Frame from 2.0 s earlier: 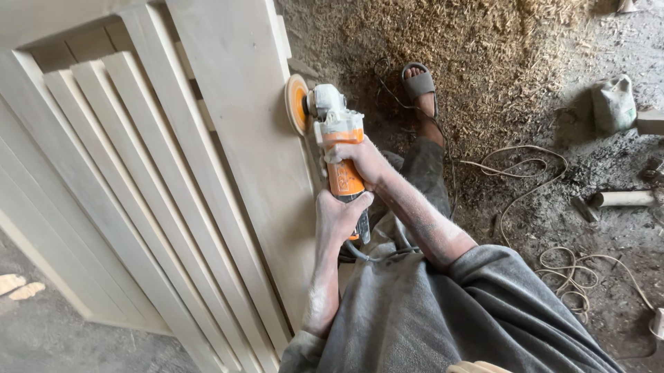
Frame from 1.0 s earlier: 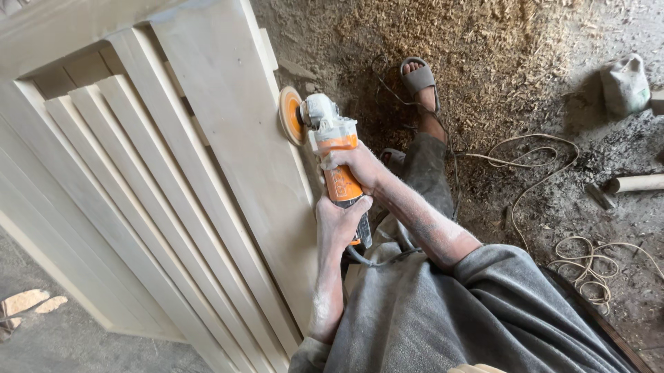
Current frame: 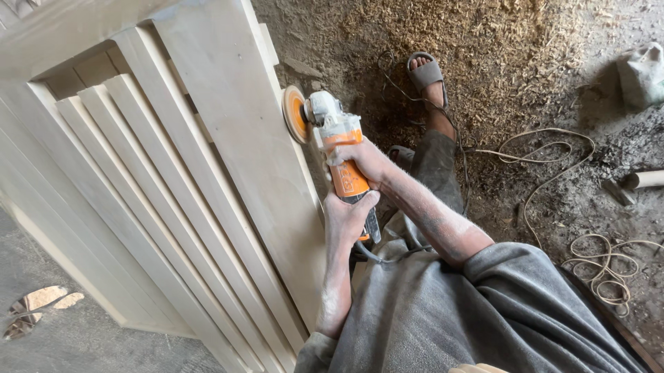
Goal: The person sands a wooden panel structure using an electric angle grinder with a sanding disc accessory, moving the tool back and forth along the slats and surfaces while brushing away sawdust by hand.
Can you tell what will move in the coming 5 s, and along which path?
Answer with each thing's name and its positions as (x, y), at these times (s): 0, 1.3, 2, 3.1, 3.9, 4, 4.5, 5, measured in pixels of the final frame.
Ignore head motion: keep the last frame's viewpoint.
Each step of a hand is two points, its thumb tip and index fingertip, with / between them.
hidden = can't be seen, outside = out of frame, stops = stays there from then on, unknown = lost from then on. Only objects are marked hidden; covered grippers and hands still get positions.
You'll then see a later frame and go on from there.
orange and white angle grinder with sanding disc: (342, 147) (327, 104) (319, 75) (316, 69) (340, 138) (344, 149) (355, 193) (348, 173)
left hand: (375, 193)/(358, 183) (360, 156)/(348, 151) (355, 131)/(348, 134) (354, 128)/(348, 134) (370, 186)/(363, 182) (373, 198)/(364, 192) (382, 241)/(369, 230) (419, 228)/(406, 194)
right hand: (334, 162)/(325, 149) (315, 122)/(310, 108) (305, 92)/(301, 81) (303, 87)/(297, 75) (331, 154)/(322, 140) (334, 163)/(324, 150) (347, 208)/(338, 195) (334, 214)/(327, 179)

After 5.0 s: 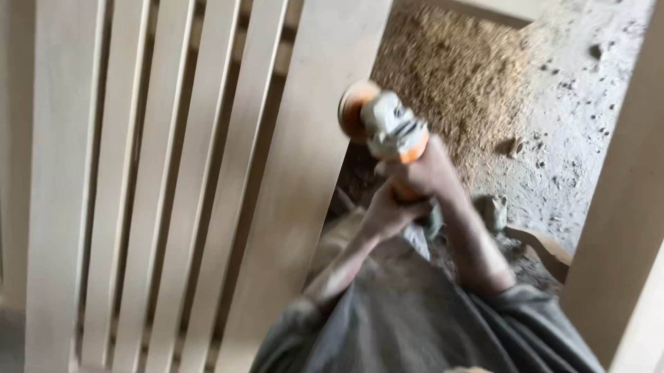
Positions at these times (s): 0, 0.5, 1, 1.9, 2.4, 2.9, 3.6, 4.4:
orange and white angle grinder with sanding disc: (399, 145) (355, 77) (354, 38) (360, 25) (361, 33) (371, 28) (380, 35) (400, 45)
left hand: (426, 205)/(420, 182) (434, 109)/(422, 91) (424, 52)/(417, 43) (420, 38)/(418, 33) (423, 37)/(423, 33) (427, 40)/(428, 37) (438, 44)/(441, 42) (456, 48)/(460, 47)
right hand: (382, 166)/(385, 141) (351, 62)/(370, 42) (342, 20)/(364, 2) (341, 12)/outside (348, 18)/(371, 3) (353, 18)/(380, 6) (369, 22)/(390, 9) (394, 34)/(410, 14)

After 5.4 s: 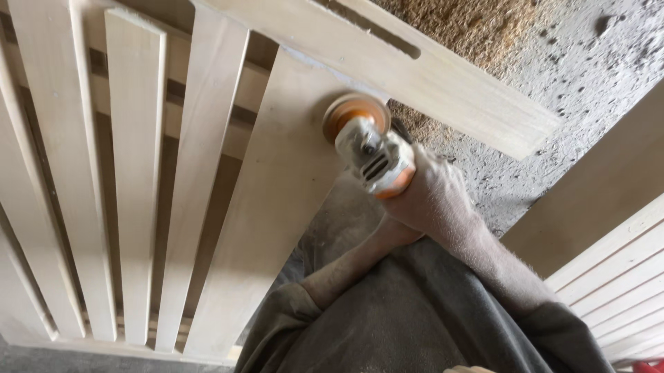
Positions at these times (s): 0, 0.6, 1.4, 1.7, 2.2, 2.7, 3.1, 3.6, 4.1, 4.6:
orange and white angle grinder with sanding disc: (385, 171) (386, 180) (389, 178) (387, 176) (354, 212) (318, 246) (367, 187) (352, 176) (270, 198) (271, 134)
left hand: (436, 196)/(444, 176) (439, 197)/(447, 178) (436, 201)/(445, 183) (438, 196)/(448, 178) (400, 224)/(414, 212) (361, 251)/(377, 242) (414, 227)/(421, 205) (405, 205)/(410, 185) (321, 206)/(335, 182) (349, 179)/(341, 146)
right hand: (380, 187)/(405, 160) (385, 189)/(407, 164) (383, 193)/(407, 166) (386, 191)/(405, 166) (351, 226)/(373, 209) (320, 265)/(333, 249) (350, 210)/(365, 193) (339, 201)/(353, 184) (255, 229)/(265, 205) (239, 165)/(248, 133)

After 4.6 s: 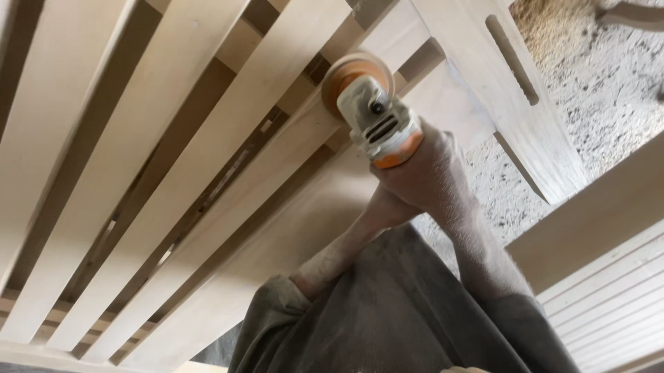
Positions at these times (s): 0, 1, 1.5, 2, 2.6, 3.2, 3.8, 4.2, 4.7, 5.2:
orange and white angle grinder with sanding disc: (389, 137) (410, 122) (403, 129) (415, 127) (412, 127) (415, 113) (409, 117) (404, 116) (407, 110) (397, 111)
left hand: (439, 196)/(434, 165) (456, 188)/(450, 160) (455, 189)/(449, 159) (462, 187)/(457, 155) (463, 183)/(458, 151) (465, 181)/(459, 150) (466, 177)/(461, 146) (465, 176)/(461, 145) (467, 170)/(462, 138) (462, 164)/(458, 135)
right hand: (375, 158)/(390, 131) (411, 129)/(439, 116) (410, 136)/(437, 116) (417, 139)/(442, 119) (416, 138)/(439, 116) (414, 128)/(437, 107) (409, 132)/(434, 104) (404, 126)/(432, 106) (408, 121)/(430, 102) (398, 118)/(422, 101)

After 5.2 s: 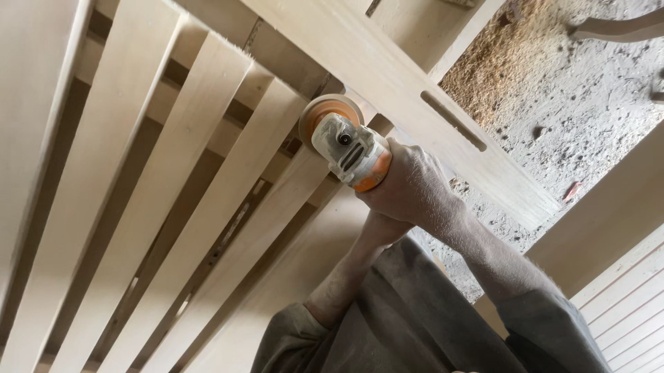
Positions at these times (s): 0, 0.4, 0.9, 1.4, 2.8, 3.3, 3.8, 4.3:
orange and white angle grinder with sanding disc: (362, 164) (370, 161) (378, 166) (380, 172) (320, 218) (388, 147) (330, 200) (327, 199)
left hand: (429, 202)/(424, 175) (432, 211)/(429, 184) (435, 215)/(430, 189) (437, 216)/(429, 187) (387, 245)/(387, 217) (441, 213)/(434, 185) (406, 240)/(399, 210) (394, 244)/(385, 211)
right hand: (356, 176)/(377, 158) (363, 182)/(384, 162) (373, 188)/(391, 168) (379, 191)/(398, 172) (320, 233)/(340, 221) (371, 183)/(379, 169) (332, 220)/(317, 211) (318, 226)/(324, 220)

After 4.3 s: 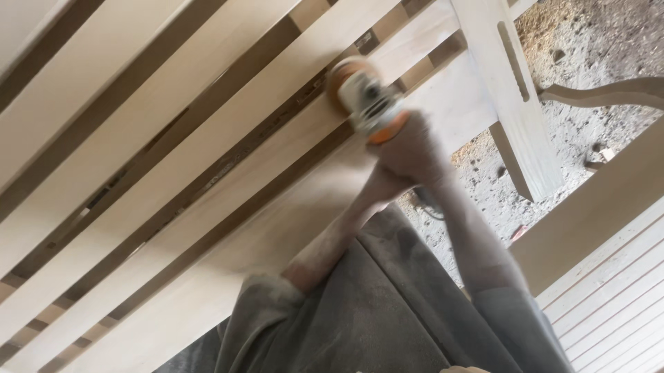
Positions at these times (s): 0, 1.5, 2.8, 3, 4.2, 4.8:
orange and white angle grinder with sanding disc: (379, 117) (359, 133) (477, 191) (485, 178) (383, 57) (376, 64)
left hand: (432, 178)/(424, 150) (416, 189)/(404, 161) (346, 69)/(338, 25) (368, 48)/(359, 2) (432, 109)/(422, 93) (428, 103)/(423, 95)
right hand: (372, 135)/(378, 132) (350, 154)/(359, 148) (457, 197)/(463, 172) (463, 184)/(469, 160) (379, 59)/(401, 45) (380, 62)/(401, 52)

